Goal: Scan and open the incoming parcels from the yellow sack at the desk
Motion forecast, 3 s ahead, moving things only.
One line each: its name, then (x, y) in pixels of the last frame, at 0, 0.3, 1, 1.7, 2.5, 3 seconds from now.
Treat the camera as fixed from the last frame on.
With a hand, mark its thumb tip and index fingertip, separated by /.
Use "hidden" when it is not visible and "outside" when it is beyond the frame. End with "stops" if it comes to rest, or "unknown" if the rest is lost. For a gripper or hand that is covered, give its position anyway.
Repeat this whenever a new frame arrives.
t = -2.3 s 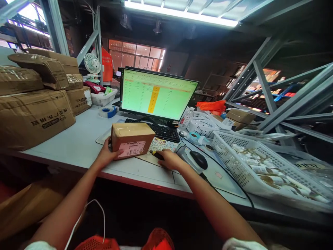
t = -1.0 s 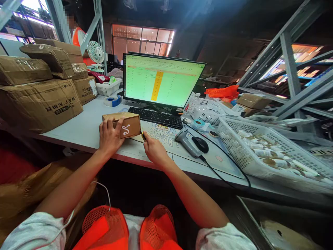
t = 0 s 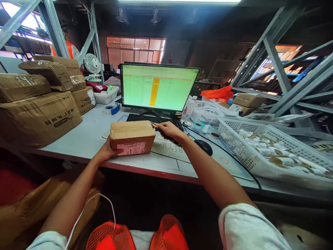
cardboard parcel with pink label: (132, 138) (135, 142) (135, 146) (136, 139) (138, 139) (136, 143)
black and yellow utility knife: (165, 134) (169, 143) (111, 126) (166, 144) (163, 145) (163, 145)
left hand: (124, 150)/(119, 134) (125, 152)/(119, 136) (123, 153)/(121, 137) (131, 143)/(128, 132) (134, 137)/(130, 138) (142, 124)/(136, 129)
right hand: (155, 124)/(157, 131) (162, 135)/(165, 144) (115, 125)/(117, 129) (165, 147)/(167, 144) (138, 114)/(141, 116) (139, 123)/(139, 125)

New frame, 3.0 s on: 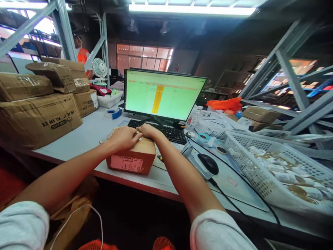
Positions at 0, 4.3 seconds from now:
grey barcode scanner: (197, 162) (190, 159)
right hand: (138, 131)/(138, 133) (187, 165)/(193, 157)

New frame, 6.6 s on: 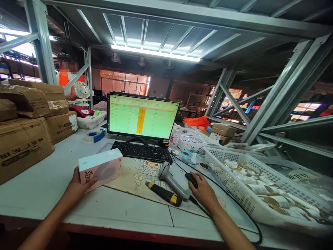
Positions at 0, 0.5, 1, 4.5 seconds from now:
left hand: (97, 174)/(86, 164) (97, 174)/(88, 169) (97, 174)/(84, 167) outside

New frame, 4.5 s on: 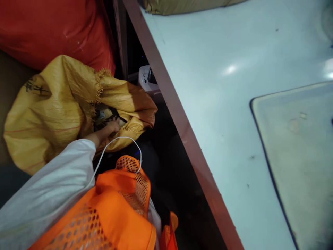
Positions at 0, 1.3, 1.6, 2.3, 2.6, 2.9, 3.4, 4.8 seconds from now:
Sbeauty cardboard parcel: hidden (28, 92) hidden outside outside hidden outside outside
left hand: (125, 126)/(122, 120) (42, 131)/outside unknown

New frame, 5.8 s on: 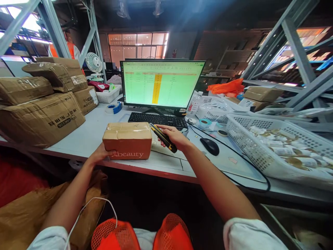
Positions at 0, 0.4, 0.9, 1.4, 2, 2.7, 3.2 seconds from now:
black and yellow utility knife: (164, 138) (168, 151) (166, 144) (140, 133) (156, 132) (131, 128) (164, 145)
Sbeauty cardboard parcel: (128, 141) (126, 141) (122, 134) (121, 136) (116, 123) (128, 138) (124, 138)
left hand: (117, 152)/(118, 140) (118, 150)/(117, 139) (121, 143)/(125, 123) (123, 144)/(125, 125) (116, 134)/(96, 111) (118, 150)/(108, 128) (118, 141)/(109, 124)
right hand: (162, 131)/(154, 125) (164, 141)/(156, 135) (163, 144)/(159, 130) (145, 141)/(140, 127) (157, 140)/(151, 125) (147, 128)/(131, 126) (168, 148)/(164, 141)

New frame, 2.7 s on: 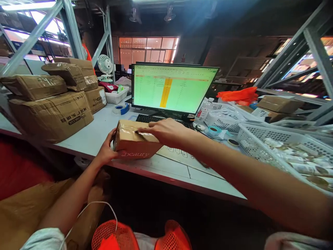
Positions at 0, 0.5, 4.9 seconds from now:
black and yellow utility knife: (142, 131) (171, 150) (179, 157)
left hand: (126, 152)/(117, 128) (127, 142)/(120, 125) unknown
right hand: (158, 133)/(141, 129) (175, 154)/(171, 146) unknown

